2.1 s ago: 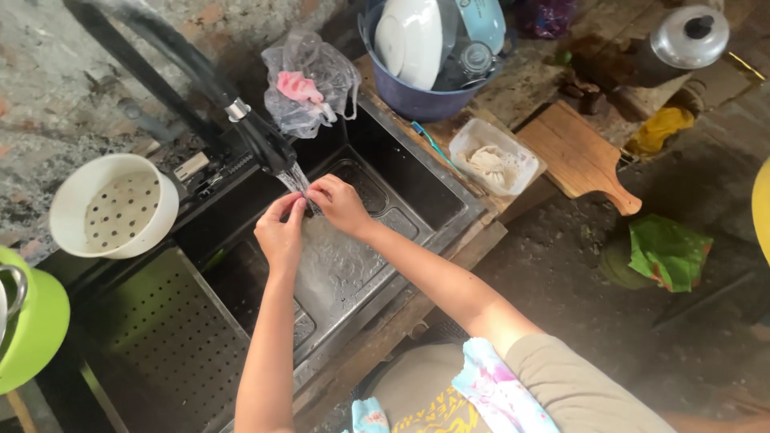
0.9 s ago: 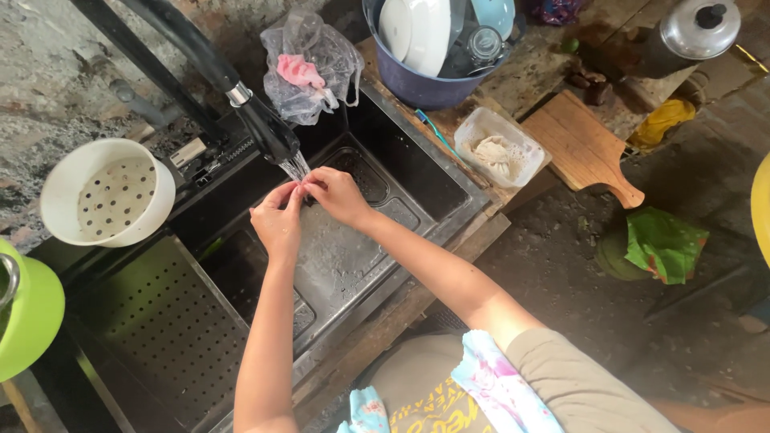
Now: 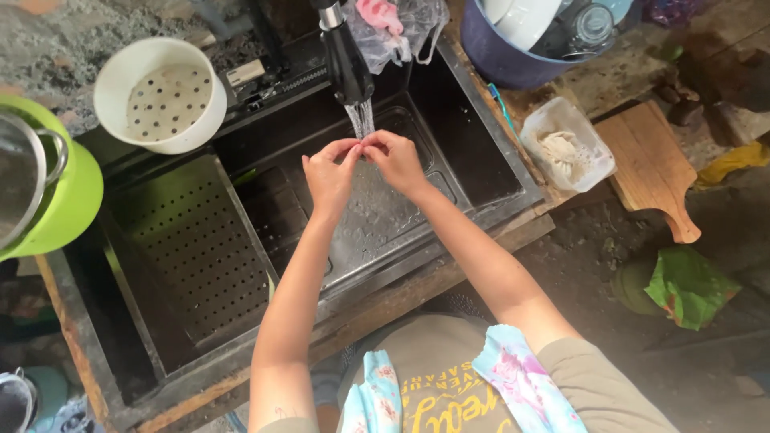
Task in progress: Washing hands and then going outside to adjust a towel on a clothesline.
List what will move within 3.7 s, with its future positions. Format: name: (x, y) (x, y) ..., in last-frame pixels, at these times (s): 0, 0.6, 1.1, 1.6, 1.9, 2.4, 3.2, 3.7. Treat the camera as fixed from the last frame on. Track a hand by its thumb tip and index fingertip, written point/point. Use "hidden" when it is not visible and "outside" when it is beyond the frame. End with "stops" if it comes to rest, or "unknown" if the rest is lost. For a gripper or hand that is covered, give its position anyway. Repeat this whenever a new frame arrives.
left hand: (360, 146)/(360, 145) (362, 146)/(362, 144) (338, 121)/(351, 113) (343, 123)/(359, 130) (343, 124)/(362, 119) (337, 121)/(356, 111) (369, 170)/(366, 146) (234, 117)/(254, 114)
right hand: (365, 148)/(362, 144) (372, 142)/(371, 146) (392, 113)/(368, 124) (387, 118)/(361, 117) (385, 118)/(362, 115) (377, 115)/(353, 115) (352, 136)/(344, 142) (361, 159)/(354, 158)

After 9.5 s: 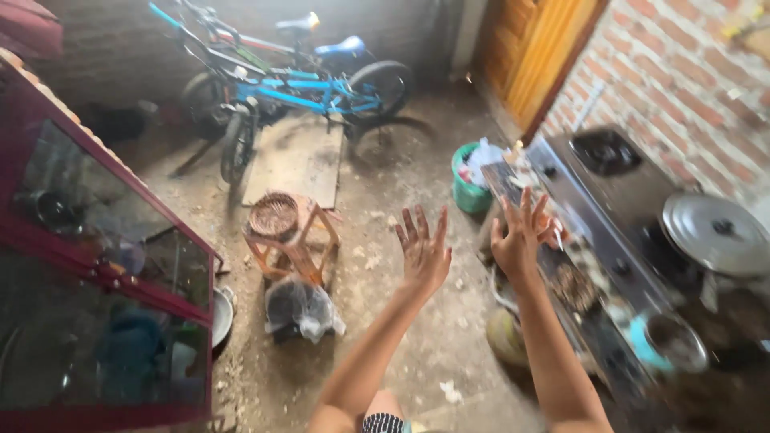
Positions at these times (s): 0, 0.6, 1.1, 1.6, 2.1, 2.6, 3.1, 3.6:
wooden door: (535, 54) (535, 54) (535, 54) (535, 54) (535, 54) (535, 54) outside outside
left hand: (450, 247)/(441, 204) (434, 121)/(438, 98) (449, 48)/(453, 14) (472, 7)/outside outside outside outside outside
right hand: (495, 222)/(504, 196) (454, 92)/(460, 76) (456, 18)/(461, 7) outside outside outside outside outside

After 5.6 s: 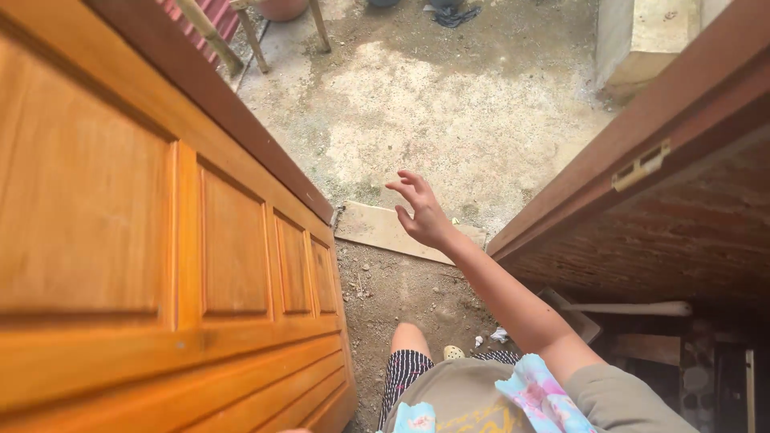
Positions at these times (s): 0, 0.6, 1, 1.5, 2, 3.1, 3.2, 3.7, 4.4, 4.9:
wooden door: (180, 265) (275, 114) hidden hidden hidden hidden hidden hidden hidden hidden
left hand: (293, 368)/(242, 372) (383, 69)/(364, 31) (442, 6)/outside outside outside outside outside outside outside outside
right hand: (396, 209)/(386, 188) (456, 53)/(453, 24) outside outside outside outside outside outside outside outside

